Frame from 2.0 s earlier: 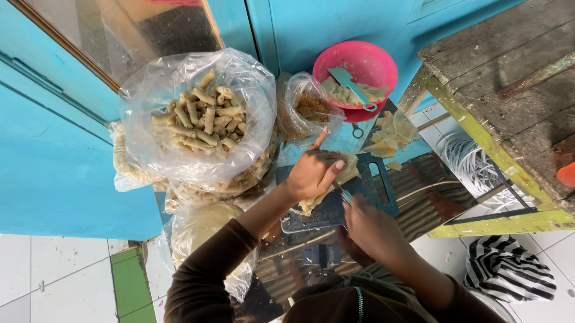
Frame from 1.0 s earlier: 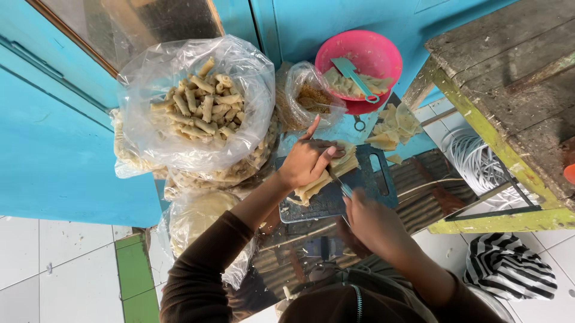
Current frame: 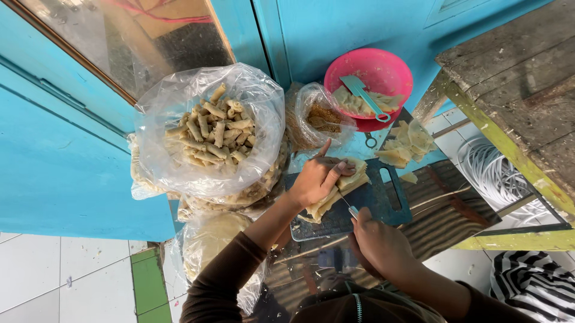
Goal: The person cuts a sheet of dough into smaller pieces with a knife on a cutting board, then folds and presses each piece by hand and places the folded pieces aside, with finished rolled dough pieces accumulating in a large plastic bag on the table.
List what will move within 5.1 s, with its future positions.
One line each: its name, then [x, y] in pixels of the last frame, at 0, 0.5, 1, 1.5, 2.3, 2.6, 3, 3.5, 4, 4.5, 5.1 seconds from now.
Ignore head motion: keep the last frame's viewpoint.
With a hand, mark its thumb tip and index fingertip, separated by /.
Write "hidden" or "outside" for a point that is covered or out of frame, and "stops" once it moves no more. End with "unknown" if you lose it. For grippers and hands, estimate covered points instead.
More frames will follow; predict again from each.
kitchen knife with teal handle: [349, 207] [359, 202] [342, 184] [359, 199] [361, 197] [358, 197] [361, 200] [357, 201] [377, 232] [411, 245] [392, 199]
left hand: [341, 163]/[352, 174] [339, 154]/[347, 159] [348, 161]/[348, 156] [358, 172]/[358, 167] [366, 184]/[360, 166] [362, 186]/[361, 167] [360, 189]/[360, 172] [359, 190]/[356, 169] [358, 196]/[355, 171] [319, 194]/[294, 171] [316, 185]/[306, 177]
right hand: [353, 226]/[367, 227] [359, 211]/[373, 211] [340, 186]/[350, 187] [361, 213]/[374, 213] [363, 207]/[375, 206] [358, 206]/[369, 198] [359, 215]/[373, 216] [351, 209]/[364, 208] [383, 249]/[397, 251] [425, 255]/[434, 253] [398, 210]/[408, 214]

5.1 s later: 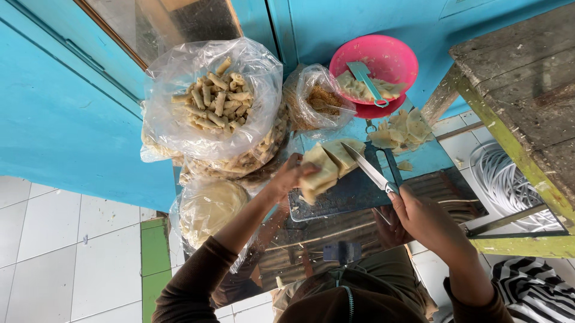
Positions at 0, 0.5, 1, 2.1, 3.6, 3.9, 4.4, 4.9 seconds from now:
kitchen knife with teal handle: [377, 177] [348, 178] [335, 178] [342, 195] [418, 177] stops
large half stack of dough sheets: [318, 172] [303, 171] [303, 175] [303, 174] [294, 186] [296, 210] [308, 202] [273, 219]
left hand: [316, 168]/[309, 161] [302, 169]/[299, 150] [309, 169]/[339, 155] [316, 171]/[335, 138] [303, 184]/[289, 171] [311, 218]/[286, 194] [266, 251]/[240, 217] [230, 220]/[230, 214]
right hand: [392, 198]/[403, 203] [358, 210]/[358, 185] [343, 208]/[344, 186] [359, 226]/[359, 208] [393, 195]/[410, 174] [311, 230]/[305, 179] [322, 209]/[318, 190] [296, 213]/[275, 211]

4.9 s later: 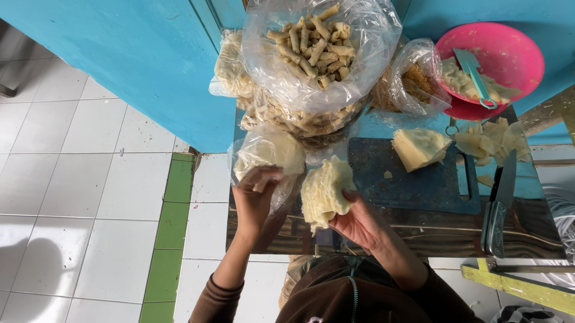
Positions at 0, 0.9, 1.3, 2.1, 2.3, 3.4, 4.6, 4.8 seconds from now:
large half stack of dough sheets: [326, 191] [347, 193] [360, 200] [384, 177] [351, 179] [292, 164] hidden hidden
clear plastic bag of round dough sheets: [269, 164] [274, 168] [275, 174] [303, 175] [307, 175] [286, 173] [289, 166] [289, 166]
left hand: [279, 179]/[280, 173] [276, 211]/[267, 165] [284, 141]/[292, 133] [326, 169]/[318, 159] [305, 158]/[303, 158] [338, 173]/[327, 171] [352, 174]/[340, 170] [353, 169]/[343, 169]
right hand: [346, 193]/[322, 184] [365, 197]/[345, 185] [381, 211]/[363, 191] [393, 210]/[385, 173] [336, 203]/[374, 168] [296, 159]/[287, 140] [370, 184]/[361, 175] [421, 139]/[416, 111]

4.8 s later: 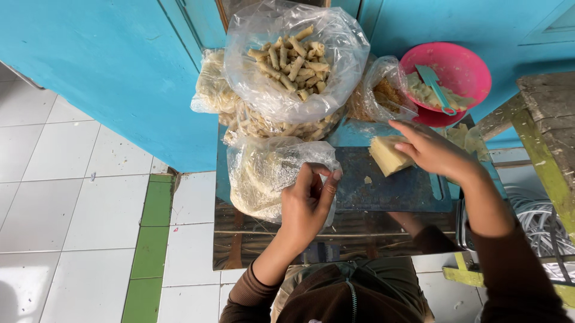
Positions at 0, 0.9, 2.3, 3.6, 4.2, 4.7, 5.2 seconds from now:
wedge stack of dough sheets: [390, 153] [404, 155] hidden [278, 178] [244, 163] [255, 163] [247, 162]
clear plastic bag of round dough sheets: [274, 177] [271, 176] [277, 184] [274, 190] [250, 174] [256, 179] [254, 176]
left hand: [335, 176]/[326, 177] [335, 172]/[326, 169] [337, 238]/[335, 177] [265, 207]/[258, 196] [239, 189]/[242, 178] [257, 190]/[219, 179] [292, 219]/[245, 202]
right hand: [394, 146]/[388, 121] [411, 162]/[409, 134] [306, 167]/[299, 150] [317, 182]/[308, 176] [284, 160]/[275, 156] [306, 174]/[301, 164] [286, 162]/[277, 154]

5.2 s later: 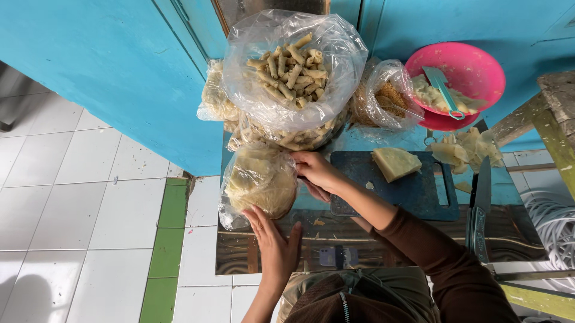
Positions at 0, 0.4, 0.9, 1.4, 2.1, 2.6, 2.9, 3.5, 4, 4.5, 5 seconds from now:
wedge stack of dough sheets: [395, 163] [395, 163] [392, 164] [395, 176] [362, 143] [355, 149] [352, 148] [352, 149] [355, 149] [353, 155] [351, 153]
left hand: [299, 225]/[252, 207] [333, 211]/[317, 181] [370, 212]/[356, 158] [376, 214]/[351, 162] [348, 152]/[342, 140] [338, 153]/[343, 143] [342, 151]/[345, 144] [346, 158]/[345, 151] [350, 157]/[345, 145] [359, 157]/[348, 147] [345, 155]/[336, 145]
right hand: [294, 167]/[284, 159] [383, 150]/[379, 138] [384, 164]/[390, 148] [380, 181]/[382, 159] [368, 139]/[377, 126] [366, 149]/[372, 131] [363, 146]/[373, 132] [365, 159]/[366, 152] [368, 146]/[371, 134] [366, 150]/[362, 146] [372, 146]/[363, 140]

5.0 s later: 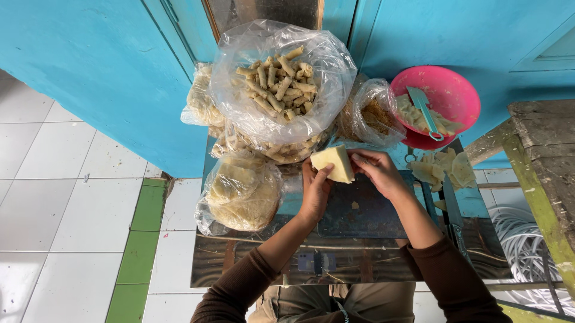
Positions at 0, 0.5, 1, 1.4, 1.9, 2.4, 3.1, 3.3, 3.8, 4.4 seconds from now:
single triangular dough sheet: hidden hidden hidden hidden hidden [350, 150] [373, 184] stops
teal plastic spatula: [423, 110] [423, 110] [423, 110] [423, 110] [423, 110] [423, 110] [423, 110] [423, 110] [423, 110] [444, 102]
left hand: [328, 166]/[319, 155] [328, 169]/[322, 150] [332, 170]/[327, 149] [343, 173]/[324, 149] [335, 170]/[322, 161] [338, 170]/[325, 159] [346, 176]/[339, 168] [361, 188]/[349, 182] [363, 180]/[355, 177] [364, 186]/[357, 176]
right hand: [354, 158]/[345, 152] [357, 162]/[354, 153] [357, 162]/[354, 152] [358, 163]/[351, 150] [349, 154]/[354, 144] [352, 154]/[353, 151] [380, 194]/[374, 186] [380, 196]/[372, 187] [409, 161]/[409, 154] [444, 123]/[448, 111]

